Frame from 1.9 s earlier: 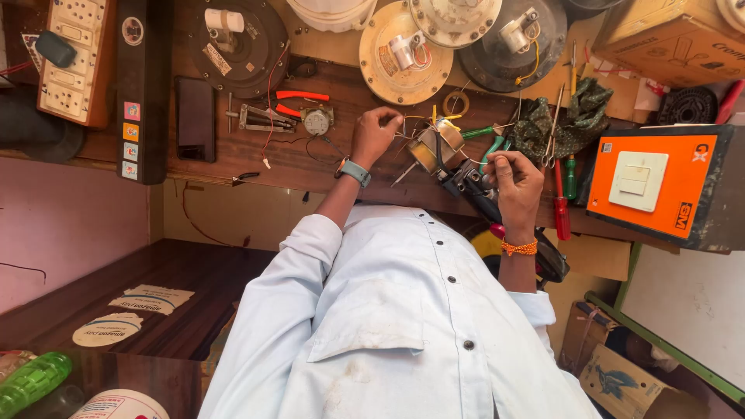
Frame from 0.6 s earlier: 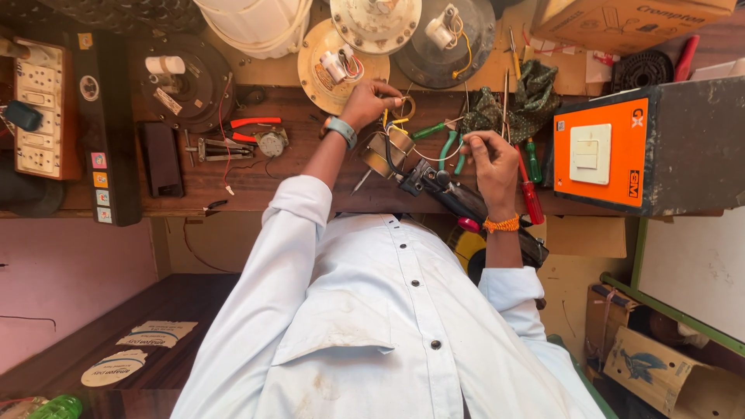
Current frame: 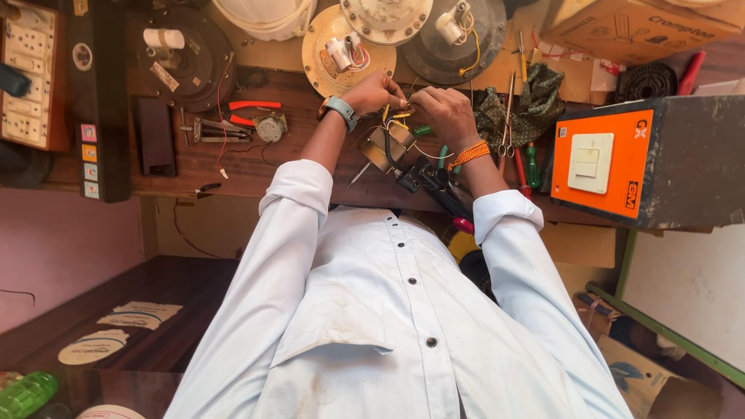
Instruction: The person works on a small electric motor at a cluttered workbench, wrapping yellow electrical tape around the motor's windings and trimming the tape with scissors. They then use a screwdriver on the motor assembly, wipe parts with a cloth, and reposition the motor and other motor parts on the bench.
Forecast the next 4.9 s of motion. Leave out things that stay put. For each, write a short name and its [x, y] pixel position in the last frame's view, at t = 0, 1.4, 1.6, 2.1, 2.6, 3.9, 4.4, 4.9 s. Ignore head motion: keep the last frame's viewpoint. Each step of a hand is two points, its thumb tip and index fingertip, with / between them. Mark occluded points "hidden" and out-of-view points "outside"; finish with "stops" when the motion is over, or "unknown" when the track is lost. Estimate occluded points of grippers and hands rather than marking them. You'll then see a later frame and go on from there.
yellow electrical tape roll: hidden [410, 104] [408, 104] [407, 101] [433, 94] [409, 125] [397, 131] [398, 136]
left hand: [413, 106]/[412, 105] [413, 102]/[416, 94] [415, 105]/[417, 97] [403, 97]/[403, 93] [398, 96]/[397, 90] [402, 132]/[400, 105] [398, 127]/[394, 120] [401, 135]/[397, 126]
right hand: [408, 104]/[412, 99] [422, 86]/[422, 102] [416, 104]/[418, 91] [419, 95]/[419, 96] [430, 115]/[430, 104] [416, 139]/[419, 131] [400, 149]/[404, 138] [398, 154]/[402, 141]

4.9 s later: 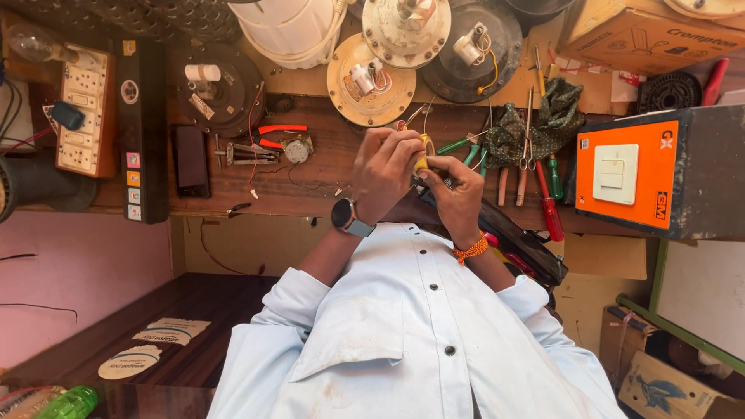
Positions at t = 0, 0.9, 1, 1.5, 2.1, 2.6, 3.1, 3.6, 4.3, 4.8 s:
yellow electrical tape roll: [421, 154] [411, 159] [411, 159] [406, 166] [407, 174] [409, 177] [451, 89] [436, 94] [447, 100] [438, 107]
left hand: [422, 152]/[419, 143] [408, 155]/[407, 147] [407, 154]/[405, 145] [406, 159]/[405, 149] [406, 170]/[398, 160] [401, 164]/[396, 162] [412, 102]/[406, 97] [423, 113]/[420, 105] [423, 119]/[421, 113] [420, 118]/[417, 111]
right hand: [420, 171]/[423, 158] [409, 177]/[408, 163] [411, 175]/[408, 164] [407, 179]/[406, 168] [412, 189]/[408, 178] [416, 191]/[410, 193] [438, 107]/[438, 91] [425, 108]/[426, 99] [429, 112]/[432, 101] [426, 121]/[429, 111]

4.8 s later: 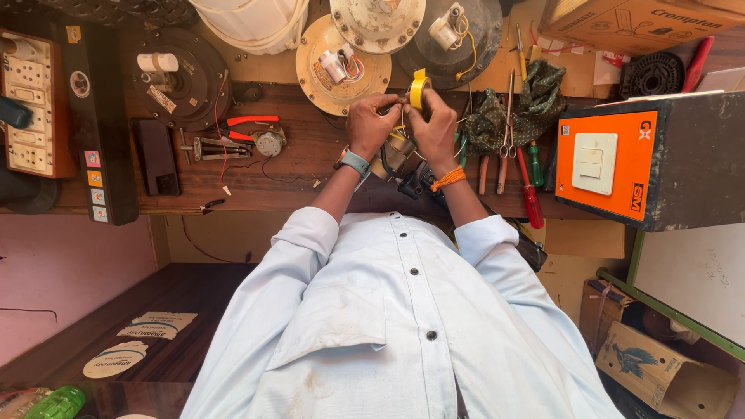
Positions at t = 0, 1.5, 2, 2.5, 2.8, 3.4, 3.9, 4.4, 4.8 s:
yellow electrical tape roll: [418, 91] [416, 86] [415, 89] [418, 92] [424, 89] [432, 87] [433, 87] [425, 102] [396, 101]
left hand: [400, 102]/[397, 95] [397, 103]/[396, 97] [400, 100]/[401, 96] [403, 104]/[404, 100] [404, 101]/[404, 99] [415, 111]/[413, 94] [407, 109]/[401, 106] [399, 108]/[403, 96] [400, 105]/[384, 72]
right hand: [406, 106]/[409, 96] [403, 102]/[405, 90] [406, 97]/[410, 85] [407, 100]/[410, 84] [407, 100]/[408, 80] [415, 98]/[417, 80] [417, 99]/[418, 83] [424, 110]/[419, 98] [404, 108]/[399, 101]

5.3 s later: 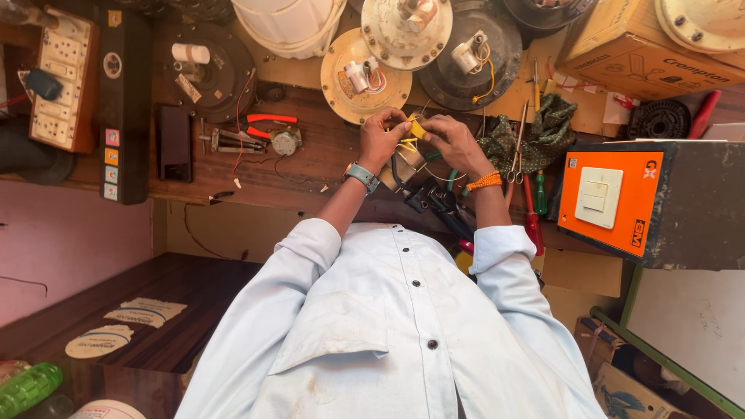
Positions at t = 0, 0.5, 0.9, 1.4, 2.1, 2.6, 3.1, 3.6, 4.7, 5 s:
yellow electrical tape roll: [416, 128] [423, 114] [421, 127] [427, 114] [426, 127] [427, 108] [422, 114] [432, 112] [431, 106] [434, 125]
small electric motor with lead wires: [400, 166] [404, 167] [408, 166] [411, 164] [418, 164] stops
left hand: [412, 121]/[410, 117] [410, 122]/[413, 118] [414, 119]/[412, 109] [421, 120]/[422, 114] [415, 112]/[415, 112] [423, 116]/[422, 115] [418, 113]/[422, 109] [425, 113]/[423, 111] [429, 127]/[422, 117] [423, 115]/[421, 115]
right hand: [418, 137]/[416, 128] [430, 129]/[413, 110] [415, 135]/[420, 128] [444, 124]/[417, 109] [423, 138]/[421, 135] [426, 126]/[430, 117] [425, 133]/[413, 114] [438, 123]/[435, 118] [433, 123]/[433, 113] [426, 138]/[435, 132]

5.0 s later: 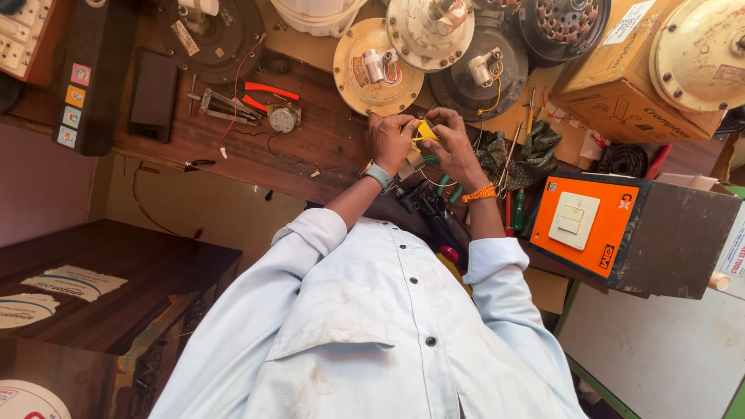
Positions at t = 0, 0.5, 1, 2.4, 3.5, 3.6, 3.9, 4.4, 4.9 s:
yellow electrical tape roll: [426, 130] [425, 110] [422, 127] [408, 126] [405, 127] [405, 127] [407, 123] [412, 132] [415, 132]
metal scissors: [510, 159] [510, 159] [510, 159] [499, 178] [503, 188] [499, 187] [499, 184] [470, 148] [456, 132]
small electric motor with lead wires: [409, 164] [404, 162] [406, 161] [395, 159] [390, 163] stops
left hand: [417, 119]/[414, 119] [417, 125]/[420, 120] [412, 122]/[419, 113] [404, 119]/[400, 114] [401, 125]/[401, 118] [400, 122]/[400, 117] [398, 117]/[396, 114] [402, 125]/[400, 118] [405, 126]/[406, 124]
right hand: [418, 141]/[427, 138] [424, 120]/[413, 104] [416, 135]/[419, 129] [477, 192]/[507, 169] [470, 207]/[481, 197] [471, 204]/[483, 194] [466, 199]/[482, 187] [486, 171]/[487, 135] [479, 145]/[475, 125]

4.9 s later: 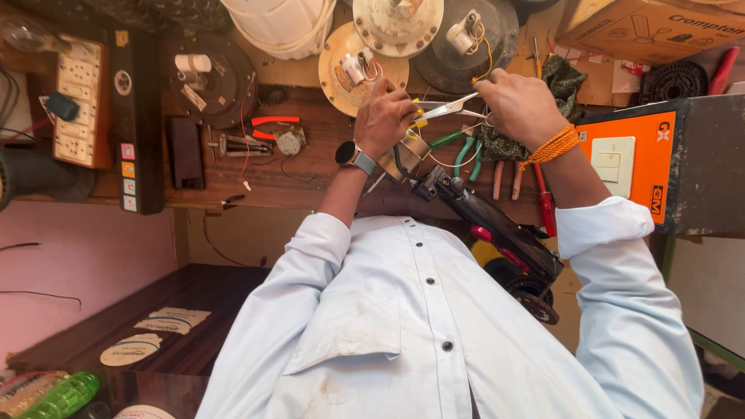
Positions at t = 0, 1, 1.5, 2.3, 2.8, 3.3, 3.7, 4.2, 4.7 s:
metal scissors: [458, 106] [545, 105] [524, 115] stops
small electric motor with lead wires: [404, 157] [404, 154] [403, 156] [405, 152] [405, 152] [405, 152] [401, 158] [422, 160] [420, 164]
left hand: [414, 115]/[414, 112] [388, 106]/[389, 105] [405, 94]/[397, 93] [393, 60]/[403, 52] [408, 149]/[404, 129] [357, 130]/[353, 123] [386, 136]/[383, 125] [437, 135]/[435, 112] [433, 130]/[433, 124]
right hand: [496, 111]/[487, 91] [543, 138]/[564, 117] [489, 120]/[494, 113] [491, 170]/[485, 174] [513, 162]/[505, 168] [490, 168]/[485, 172] [414, 137]/[422, 124] [451, 121]/[454, 131] [448, 121]/[439, 116]

